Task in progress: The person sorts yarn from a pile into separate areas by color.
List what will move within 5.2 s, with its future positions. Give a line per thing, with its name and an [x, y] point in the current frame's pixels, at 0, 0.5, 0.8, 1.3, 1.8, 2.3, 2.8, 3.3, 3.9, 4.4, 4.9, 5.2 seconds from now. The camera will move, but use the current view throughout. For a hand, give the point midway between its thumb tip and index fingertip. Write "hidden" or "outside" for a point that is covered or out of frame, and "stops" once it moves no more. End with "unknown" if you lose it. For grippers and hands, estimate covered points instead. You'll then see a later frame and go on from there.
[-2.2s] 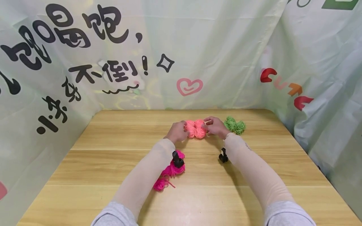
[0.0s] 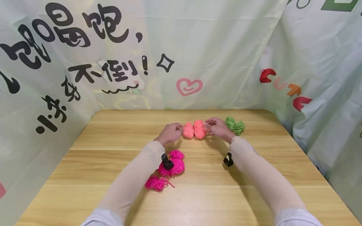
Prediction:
small magenta yarn bundle with loose end: [156, 183] [156, 183] [156, 183] [156, 183] [156, 183] [156, 183] [157, 182] [157, 181] [156, 180] [153, 177] [153, 176] [152, 173]
left hand: [187, 128] [185, 131] [183, 134] [180, 143] [175, 153] [168, 168] [163, 183] [161, 190] [161, 189] [157, 185] [156, 181] [155, 177]
right hand: [208, 124] [206, 128] [202, 133] [195, 141] [189, 149] [184, 157] [179, 162] [178, 165] stops

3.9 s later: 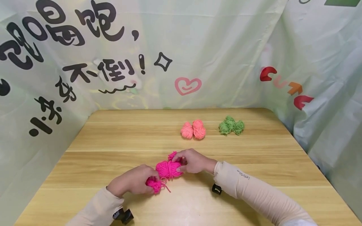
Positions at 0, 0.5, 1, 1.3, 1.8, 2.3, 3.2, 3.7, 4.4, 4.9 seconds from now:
small magenta yarn bundle with loose end: [154, 185] [151, 181] [150, 180] [149, 177] [146, 171] [143, 164] [141, 153] [139, 151] [138, 149] [136, 149]
left hand: [159, 191] [156, 187] [154, 184] [153, 179] [151, 173] [147, 166] [145, 153] [143, 150] [142, 148] [140, 148]

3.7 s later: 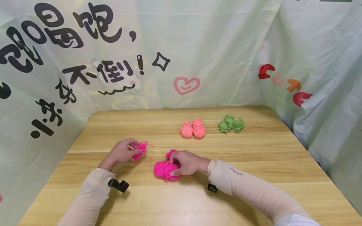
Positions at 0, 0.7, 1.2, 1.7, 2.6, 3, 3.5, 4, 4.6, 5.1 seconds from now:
large magenta yarn skein: [167, 171] [167, 171] [166, 169] [164, 166] [162, 157] [160, 153] [158, 150] [157, 147] [155, 145] [153, 143]
small magenta yarn bundle with loose end: [139, 151] [138, 149] [137, 149] [135, 148] [132, 146] [130, 145] [128, 145] [127, 144] [124, 143] [124, 141]
left hand: [143, 149] [142, 148] [140, 147] [139, 147] [135, 145] [134, 144] [132, 144] [130, 143] [127, 142] [126, 140]
right hand: [174, 171] [174, 170] [172, 167] [169, 164] [168, 156] [166, 153] [164, 150] [163, 148] [161, 145] [159, 144]

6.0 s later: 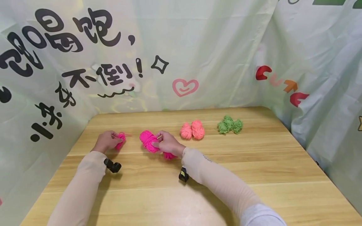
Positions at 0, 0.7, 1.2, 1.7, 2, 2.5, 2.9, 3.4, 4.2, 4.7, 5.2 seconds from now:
large magenta yarn skein: [150, 141] [152, 139] [151, 137] [148, 137] [146, 138] [143, 138] [140, 140] [136, 139] [133, 139] stops
right hand: [155, 142] [156, 139] [156, 138] [152, 139] [151, 139] [148, 139] [145, 140] [142, 140] [138, 141] [138, 141] [141, 136]

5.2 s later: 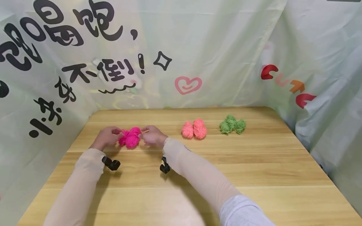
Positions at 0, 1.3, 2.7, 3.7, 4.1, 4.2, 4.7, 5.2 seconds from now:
small magenta yarn ball: [170, 156] [170, 156] [172, 154] [170, 154] [169, 152] [168, 151] [165, 149] [163, 147]
left hand: [125, 133] [119, 129] [117, 133] stops
right hand: [142, 134] [158, 131] [174, 150] [173, 153] [171, 151] [170, 150] [168, 149] [166, 147]

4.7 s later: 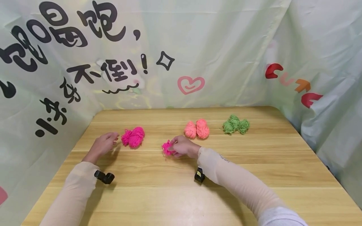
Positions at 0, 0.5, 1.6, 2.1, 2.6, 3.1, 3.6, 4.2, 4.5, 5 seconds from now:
small magenta yarn ball: [168, 149] [166, 147] [160, 141] [157, 139] [155, 137] [151, 137] [150, 137] [147, 138] stops
right hand: [171, 149] [168, 147] [162, 140] [160, 139] [158, 137] [154, 137] [153, 137] [152, 136] [152, 134] unknown

